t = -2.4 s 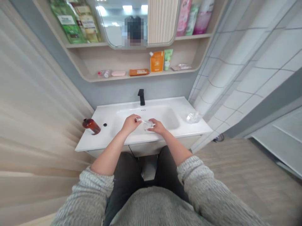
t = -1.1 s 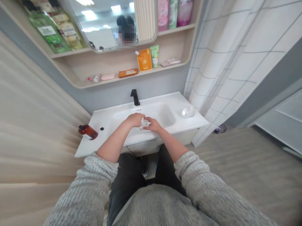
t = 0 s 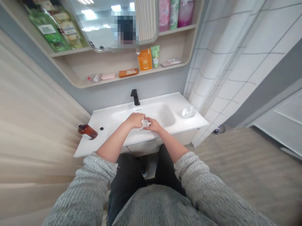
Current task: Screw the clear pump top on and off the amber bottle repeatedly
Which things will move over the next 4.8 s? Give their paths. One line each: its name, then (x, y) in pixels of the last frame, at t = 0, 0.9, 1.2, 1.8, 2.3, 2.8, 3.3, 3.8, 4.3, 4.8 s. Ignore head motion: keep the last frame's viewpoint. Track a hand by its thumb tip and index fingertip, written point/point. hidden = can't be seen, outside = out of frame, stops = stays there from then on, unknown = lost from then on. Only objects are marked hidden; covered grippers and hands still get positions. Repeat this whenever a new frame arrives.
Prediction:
amber bottle: (88, 131) (88, 131) (88, 131) (88, 131) (88, 131) (88, 131) (88, 131) (89, 132) (102, 126) (141, 120)
clear square bottle: (145, 124) (146, 126) (146, 126) (155, 115) (175, 105) (173, 103) (175, 105) stops
clear pump top: (143, 119) (144, 123) (144, 123) (155, 112) (177, 101) (174, 100) (177, 100) stops
left hand: (143, 123)/(144, 120) (142, 126)/(142, 123) (141, 126)/(145, 123) (128, 133)/(127, 133) (128, 133)/(127, 135) (128, 134)/(128, 136) (125, 133)/(125, 130) (92, 127)/(74, 121) (107, 127)/(93, 121) (129, 127)/(125, 117)
right hand: (143, 129)/(143, 120) (144, 131)/(142, 122) (144, 131)/(142, 122) (152, 118)/(157, 112) (171, 106)/(180, 102) (168, 104)/(179, 98) (150, 128)/(150, 126) (150, 126)/(150, 125) (148, 128)/(147, 125) (138, 127)/(140, 117)

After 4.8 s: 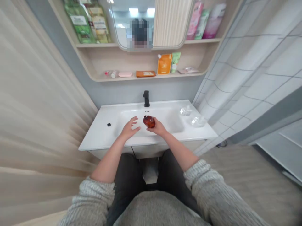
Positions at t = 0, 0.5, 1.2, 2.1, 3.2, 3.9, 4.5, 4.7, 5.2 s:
amber bottle: (150, 122) (158, 122) (155, 124) (149, 127) (149, 127) (150, 128) (150, 127) (150, 125) (166, 121)
small black cap: (109, 124) (109, 125) (126, 124) (143, 124) (144, 126) (144, 126) (145, 125) (148, 120) (167, 115)
left hand: (138, 127)/(135, 116) (111, 125)/(107, 121) (127, 124)/(126, 122) (144, 124)/(142, 124) (143, 125)/(143, 124) (144, 125)/(144, 124) (146, 125)/(145, 124) (148, 127)/(145, 122) (146, 125)/(145, 124)
right hand: (147, 129)/(149, 118) (155, 129)/(158, 121) (153, 130)/(155, 120) (150, 133)/(150, 123) (151, 133)/(149, 123) (151, 133)/(150, 123) (150, 133)/(149, 123) (148, 130)/(150, 120) (161, 124)/(168, 118)

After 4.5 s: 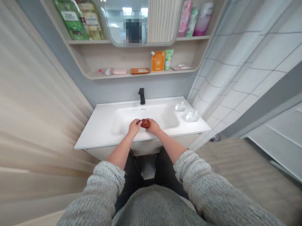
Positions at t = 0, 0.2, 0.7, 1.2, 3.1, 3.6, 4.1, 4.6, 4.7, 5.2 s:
amber bottle: (146, 124) (147, 121) (162, 116) (201, 120) stops
small black cap: (141, 122) (144, 116) (163, 110) (205, 114) hidden (204, 112) stops
clear square bottle: (192, 117) (192, 117) (192, 117) (192, 117) (191, 116) (151, 122) (142, 121) (144, 122) (147, 121) (145, 126)
clear pump top: (195, 113) (195, 113) (195, 113) (195, 113) (193, 111) (154, 116) (143, 118) (144, 118) (147, 117) (143, 121)
left hand: (142, 122)/(141, 121) (144, 123)/(141, 119) (142, 122)/(142, 121) (142, 124)/(143, 124) (142, 124)/(143, 124) (145, 125)/(144, 119) (146, 125)/(140, 120) (145, 128)/(142, 121) (145, 129)/(145, 121) (144, 123)/(143, 121)
right hand: (147, 130)/(145, 120) (144, 127)/(146, 117) (157, 120)/(163, 114) (194, 122)/(204, 117) (187, 108)/(190, 108) (156, 117)/(154, 116) (152, 113)/(152, 111) (141, 125)/(146, 119) (145, 125)/(148, 119) (144, 130)/(144, 123)

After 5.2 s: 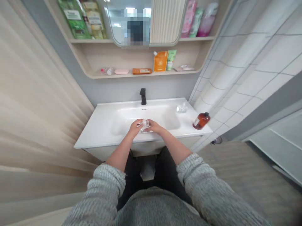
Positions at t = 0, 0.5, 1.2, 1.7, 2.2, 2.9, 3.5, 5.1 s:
clear pump top: (144, 122) (143, 122) (142, 123) (142, 123) (142, 122) (142, 123) (142, 122) (137, 117)
left hand: (145, 124)/(144, 122) (145, 124)/(144, 122) (144, 126)/(139, 122) (144, 127)/(141, 119) (145, 127)/(141, 117) (144, 127)/(140, 117) (144, 127)/(140, 117) (138, 119)/(138, 116)

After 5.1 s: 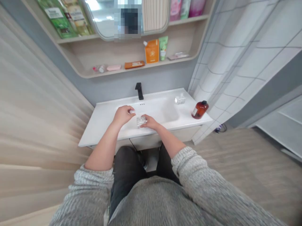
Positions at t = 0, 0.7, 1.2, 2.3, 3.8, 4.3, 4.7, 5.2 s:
amber bottle: (200, 110) (200, 110) (200, 110) (200, 110) (200, 110) (200, 110) (200, 110) (163, 111)
small black cap: (204, 103) (204, 103) (204, 103) (204, 103) (204, 103) (204, 103) (204, 103) (161, 107)
clear square bottle: (141, 121) (141, 121) (141, 121) (139, 121) (97, 131) stops
clear pump top: (133, 112) (96, 126) (98, 127) (98, 127) hidden hidden hidden hidden
left hand: (135, 114)/(135, 111) (97, 127)/(94, 129) (102, 127)/(98, 128) (141, 127)/(138, 118) (105, 131)/(95, 130) unknown
right hand: (140, 127)/(141, 119) (140, 127)/(141, 119) (141, 127)/(142, 118) (139, 125)/(140, 117) (141, 119)/(142, 120) (157, 118)/(159, 117) (194, 109)/(210, 104) (160, 116)/(164, 107)

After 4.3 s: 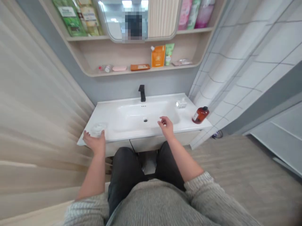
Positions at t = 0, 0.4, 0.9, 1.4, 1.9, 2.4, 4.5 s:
amber bottle: (201, 115) (201, 115) (165, 114) (145, 120) stops
small black cap: (206, 109) (205, 109) (164, 110) (139, 120) (138, 121) (136, 121) (88, 133)
right hand: (159, 121)/(161, 119) (195, 114)/(211, 110) (161, 119)/(166, 110) (148, 125)/(144, 117) stops

